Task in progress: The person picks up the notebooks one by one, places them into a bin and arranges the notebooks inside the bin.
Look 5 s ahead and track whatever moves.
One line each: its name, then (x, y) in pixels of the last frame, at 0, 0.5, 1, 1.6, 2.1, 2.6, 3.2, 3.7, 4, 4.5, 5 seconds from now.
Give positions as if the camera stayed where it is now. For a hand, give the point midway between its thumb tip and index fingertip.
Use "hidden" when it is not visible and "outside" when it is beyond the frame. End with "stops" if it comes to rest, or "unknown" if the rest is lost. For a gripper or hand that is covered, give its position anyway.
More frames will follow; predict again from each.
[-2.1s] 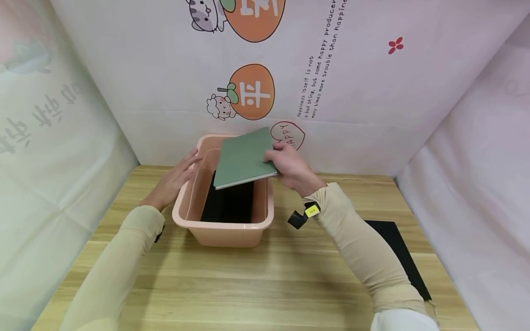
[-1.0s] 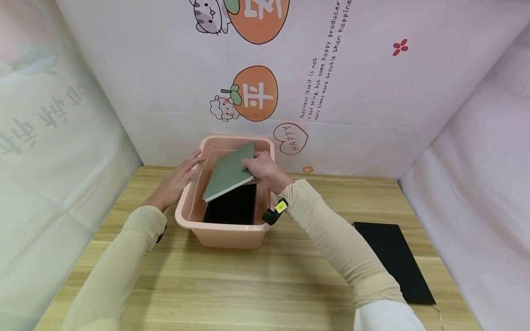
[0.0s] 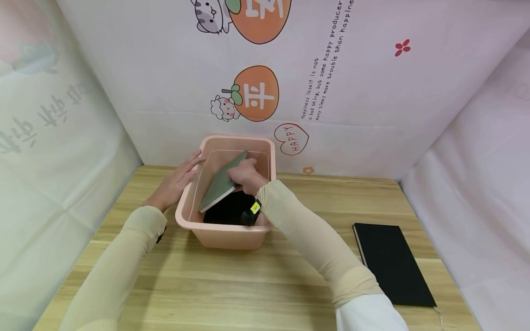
green notebook: (223, 182) (226, 187) (229, 192) (228, 195) stops
right hand: (245, 168) (246, 170) (246, 184) (239, 182) (237, 177) (232, 176) (233, 166) (240, 152) (244, 152) (258, 153) (279, 157)

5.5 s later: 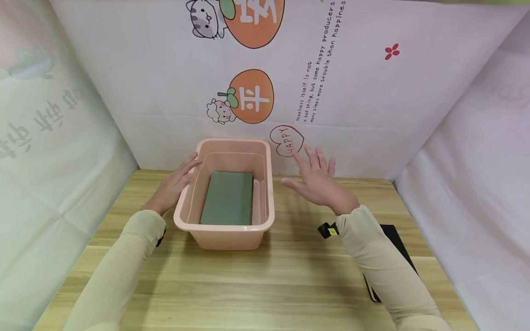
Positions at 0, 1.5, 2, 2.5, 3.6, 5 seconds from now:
black notebook with ribbon: (397, 246) (397, 246) (397, 246) (397, 246) (382, 258) (383, 255)

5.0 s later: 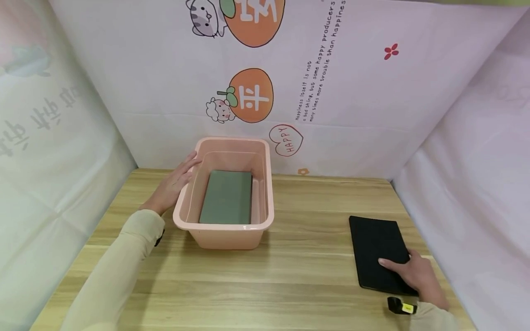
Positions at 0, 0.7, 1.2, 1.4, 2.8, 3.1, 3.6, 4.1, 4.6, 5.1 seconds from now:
black notebook with ribbon: (383, 254) (382, 249) (381, 246) (380, 245) hidden (365, 207) (368, 198) (360, 192) (350, 180) (344, 169)
right hand: (402, 254) (408, 244) (410, 235) (409, 234) unknown

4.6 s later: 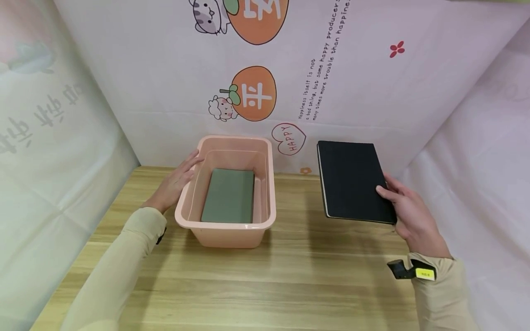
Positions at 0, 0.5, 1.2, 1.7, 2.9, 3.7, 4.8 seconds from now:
black notebook with ribbon: (354, 180) (347, 169) (334, 158) (318, 155) (285, 147) (259, 152) (232, 168)
right hand: (384, 176) (378, 163) (363, 154) (346, 149) (313, 141) (284, 140) (256, 152)

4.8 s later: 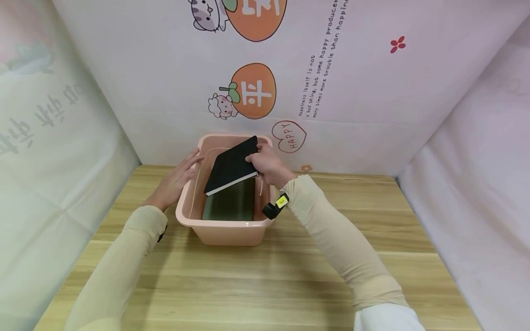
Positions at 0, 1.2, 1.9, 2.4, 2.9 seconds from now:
black notebook with ribbon: (232, 166) (223, 176) (224, 183) (225, 186) (225, 190)
right hand: (255, 150) (245, 161) (247, 165) (246, 171) (244, 179)

